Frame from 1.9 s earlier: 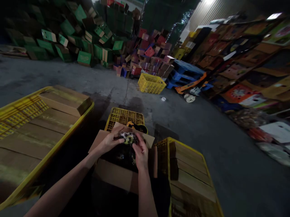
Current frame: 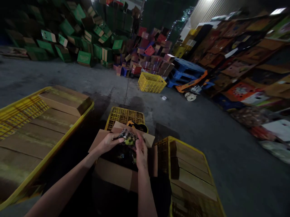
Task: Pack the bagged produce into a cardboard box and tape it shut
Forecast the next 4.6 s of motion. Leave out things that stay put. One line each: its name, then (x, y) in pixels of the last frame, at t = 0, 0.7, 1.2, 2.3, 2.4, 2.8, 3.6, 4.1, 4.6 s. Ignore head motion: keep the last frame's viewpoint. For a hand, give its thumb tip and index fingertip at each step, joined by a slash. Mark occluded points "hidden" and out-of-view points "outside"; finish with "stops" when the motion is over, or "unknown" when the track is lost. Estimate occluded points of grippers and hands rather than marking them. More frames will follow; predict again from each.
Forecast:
left hand: (124, 139)/(124, 142) (123, 138)/(127, 138) (123, 137)/(123, 142) (122, 137)/(124, 127) (121, 136)/(122, 126) (122, 140)/(120, 123) (123, 141)/(124, 127) (123, 139)/(124, 133) (124, 139)/(127, 133)
right hand: (137, 140)/(137, 133) (136, 141)/(137, 134) (131, 142)/(133, 134) (126, 147)/(126, 142) (132, 144)/(130, 139) (131, 141)/(134, 134) (135, 140)/(133, 136) stops

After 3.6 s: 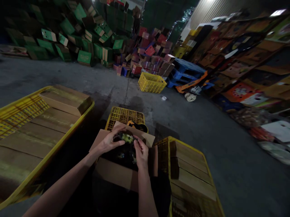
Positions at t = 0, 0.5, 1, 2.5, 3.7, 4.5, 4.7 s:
green spotted produce in clear bag: (127, 139) (128, 139) (128, 141) (121, 144) hidden hidden hidden
left hand: (124, 141)/(125, 127) (124, 139)/(125, 133) (125, 139)/(127, 133) (115, 127)/(121, 125) (118, 129)/(123, 127) (125, 139)/(128, 132) (125, 141)/(126, 132)
right hand: (135, 140)/(134, 136) (135, 140)/(133, 137) (134, 141)/(133, 136) (122, 146)/(129, 133) (125, 155)/(120, 154) (135, 147)/(137, 144) (135, 146)/(136, 139)

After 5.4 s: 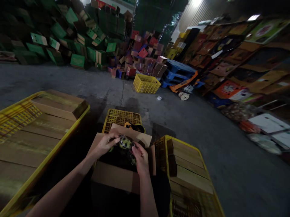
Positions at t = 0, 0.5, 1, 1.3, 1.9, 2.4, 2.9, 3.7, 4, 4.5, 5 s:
left hand: (120, 139)/(121, 140) (120, 138)/(120, 140) (126, 150)/(131, 139) (125, 152)/(127, 139) (124, 147)/(126, 133) (122, 147)/(123, 138) (121, 141)/(120, 142) (124, 152)/(128, 135) (122, 145)/(123, 132) (125, 154)/(127, 137) (124, 152)/(126, 139)
right hand: (133, 146)/(133, 142) (136, 147)/(134, 144) (138, 148)/(135, 144) (141, 148)/(138, 140) (135, 149)/(138, 141) (134, 149)/(135, 147) (136, 147)/(137, 146) (134, 147)/(134, 147) (129, 145)/(128, 143) (131, 147)/(130, 148) (135, 146)/(134, 143)

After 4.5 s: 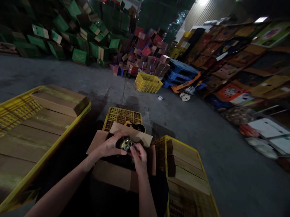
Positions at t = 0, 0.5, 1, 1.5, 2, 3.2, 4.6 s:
left hand: (126, 153)/(128, 136) (125, 151)/(127, 138) (122, 139)/(123, 139) (121, 136)/(122, 138) (124, 143)/(125, 139) (122, 139)/(126, 136) (123, 142)/(125, 133)
right hand: (132, 147)/(131, 147) (136, 145)/(135, 142) (135, 146)/(137, 139) (135, 145)/(134, 143) (138, 145)/(137, 141) (132, 147)/(134, 139) (136, 145)/(139, 135)

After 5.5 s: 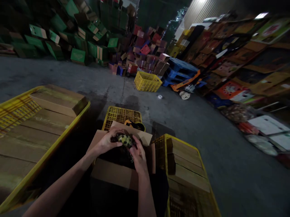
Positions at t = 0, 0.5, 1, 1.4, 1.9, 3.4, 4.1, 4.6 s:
left hand: (122, 143)/(123, 131) (123, 142)/(125, 130) (123, 142)/(126, 132) (122, 147)/(125, 130) (124, 143)/(127, 136) (124, 148)/(126, 137) (123, 143)/(124, 133) (123, 144)/(122, 137)
right hand: (132, 147)/(133, 136) (134, 146)/(136, 140) (133, 148)/(134, 142) (134, 144)/(134, 138) (137, 146)/(137, 142) (137, 143)/(135, 137) (137, 145)/(137, 142) (132, 146)/(134, 138)

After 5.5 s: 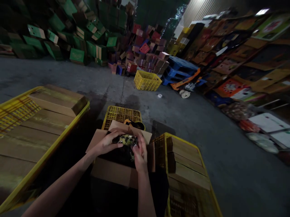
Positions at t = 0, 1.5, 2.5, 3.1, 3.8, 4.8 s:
green spotted produce in clear bag: (127, 140) (125, 138) (119, 138) (127, 142) (127, 144) (125, 141)
left hand: (123, 145)/(126, 134) (121, 140)/(123, 129) (117, 134)/(122, 134) (122, 143)/(125, 131) (122, 141)/(124, 137) (123, 144)/(125, 135)
right hand: (134, 145)/(139, 134) (133, 145)/(134, 139) (129, 152)/(127, 139) (127, 148)/(131, 136) (125, 149)/(128, 138) (129, 147)/(130, 136)

